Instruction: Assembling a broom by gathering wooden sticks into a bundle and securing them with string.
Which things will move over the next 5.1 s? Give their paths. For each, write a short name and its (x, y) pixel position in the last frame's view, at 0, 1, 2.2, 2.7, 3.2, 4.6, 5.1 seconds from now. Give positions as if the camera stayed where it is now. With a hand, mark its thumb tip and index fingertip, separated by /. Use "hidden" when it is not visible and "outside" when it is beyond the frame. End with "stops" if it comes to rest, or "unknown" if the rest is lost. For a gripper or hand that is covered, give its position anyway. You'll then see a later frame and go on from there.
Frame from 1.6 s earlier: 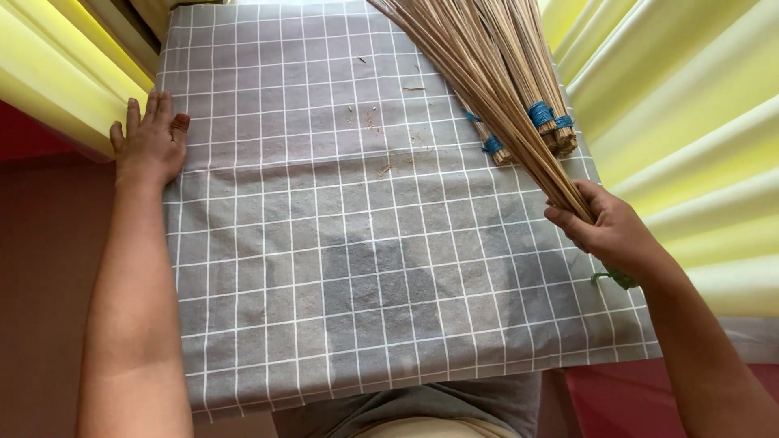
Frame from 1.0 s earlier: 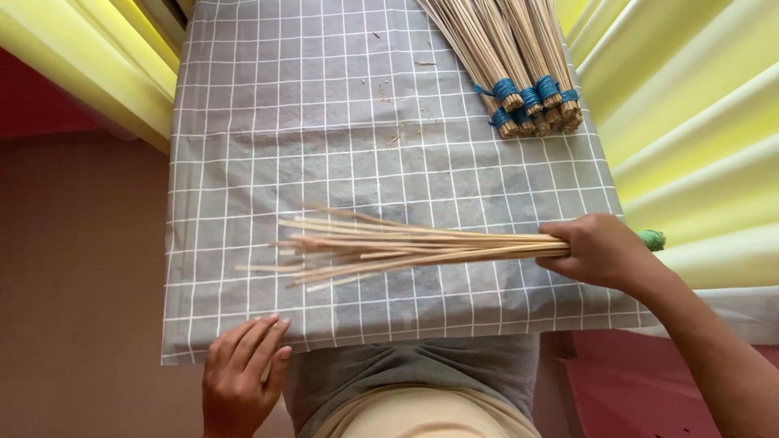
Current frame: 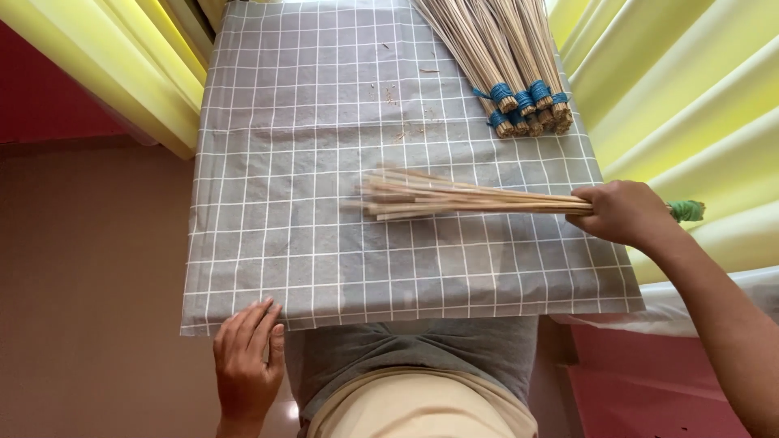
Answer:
stick bundle tied with green string: (526, 202) (517, 247) (565, 219) (486, 217) (415, 298) (510, 220) (546, 225)
left hand: (278, 327)/(277, 308) (367, 327)/(368, 336) (366, 329)/(369, 336) (333, 324)/(339, 330) (303, 326)/(310, 327) (300, 330)/(302, 339) (300, 330)/(302, 339)
right hand: (572, 215)/(583, 218) (585, 253)/(593, 258) (620, 229)/(635, 239) (557, 280)/(558, 259) (497, 343)/(487, 313) (572, 277)/(558, 230) (605, 257)/(586, 221)

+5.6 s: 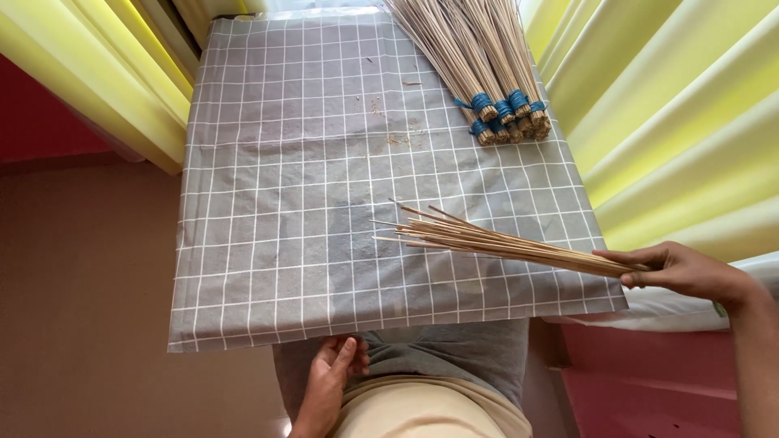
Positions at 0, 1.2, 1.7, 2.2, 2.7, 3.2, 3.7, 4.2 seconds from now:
stick bundle tied with green string: (554, 255) (583, 235) (582, 232) (443, 243) (361, 270) (357, 269) (400, 237) (375, 213)
left hand: (351, 343)/(357, 340) (356, 333)/(360, 340) (356, 335)/(359, 341) (304, 343)/(308, 338) (231, 295)/(198, 261) stops
right hand: (621, 284)/(597, 256) (652, 269)/(627, 240) (645, 267)/(625, 241) (480, 313)/(472, 287) (390, 318)/(386, 275) (380, 321)/(376, 264) (410, 287)/(415, 237) (378, 245)/(389, 206)

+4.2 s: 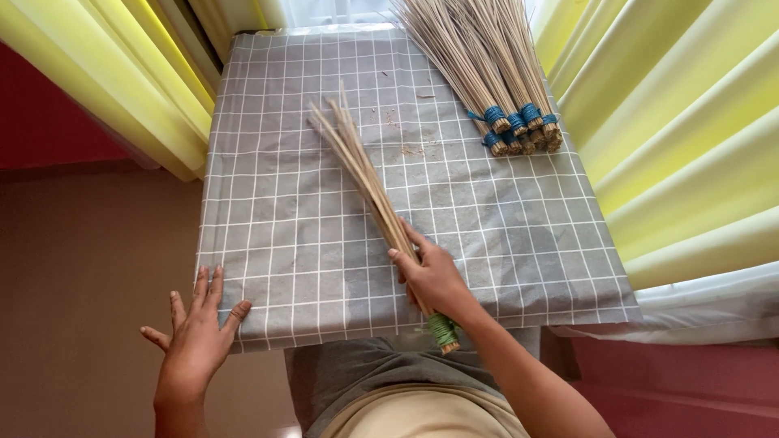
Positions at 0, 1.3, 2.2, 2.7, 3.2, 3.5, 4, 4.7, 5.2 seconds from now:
stick bundle tied with green string: (389, 224) (398, 227) (498, 248) (502, 239) (500, 236) (506, 229) (495, 226) (426, 230) (434, 230)
right hand: (392, 255)/(403, 217) (410, 261)/(411, 223) (546, 289)/(526, 247) (537, 279)/(524, 238) (536, 275)/(521, 237) (539, 276)/(532, 233) (521, 274)/(517, 228) (426, 250)/(412, 249) (437, 257)/(422, 253)

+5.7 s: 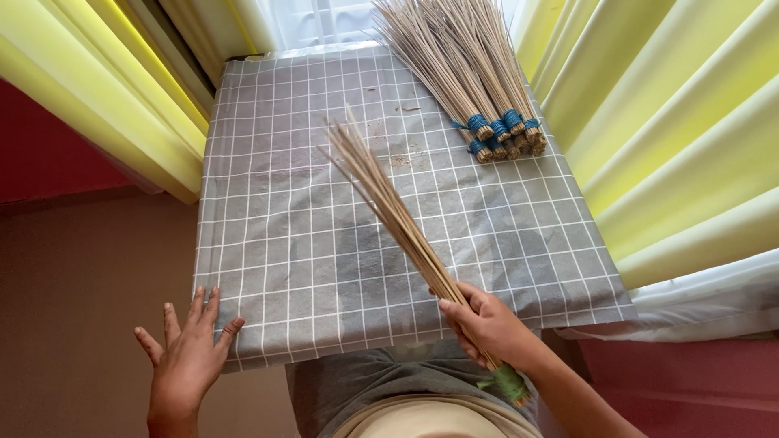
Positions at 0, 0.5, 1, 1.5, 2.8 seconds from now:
stick bundle tied with green string: (428, 265) (357, 256) (410, 251) (424, 258) (287, 150)
left hand: (242, 316)/(213, 286) (241, 310)/(216, 287) (240, 312)/(215, 286) (237, 312)/(213, 286) (305, 153)/(287, 159)
right hand: (441, 306)/(435, 305) (371, 292)/(372, 297) (416, 277)/(407, 278) (433, 288)/(418, 287) (367, 246)/(374, 216)

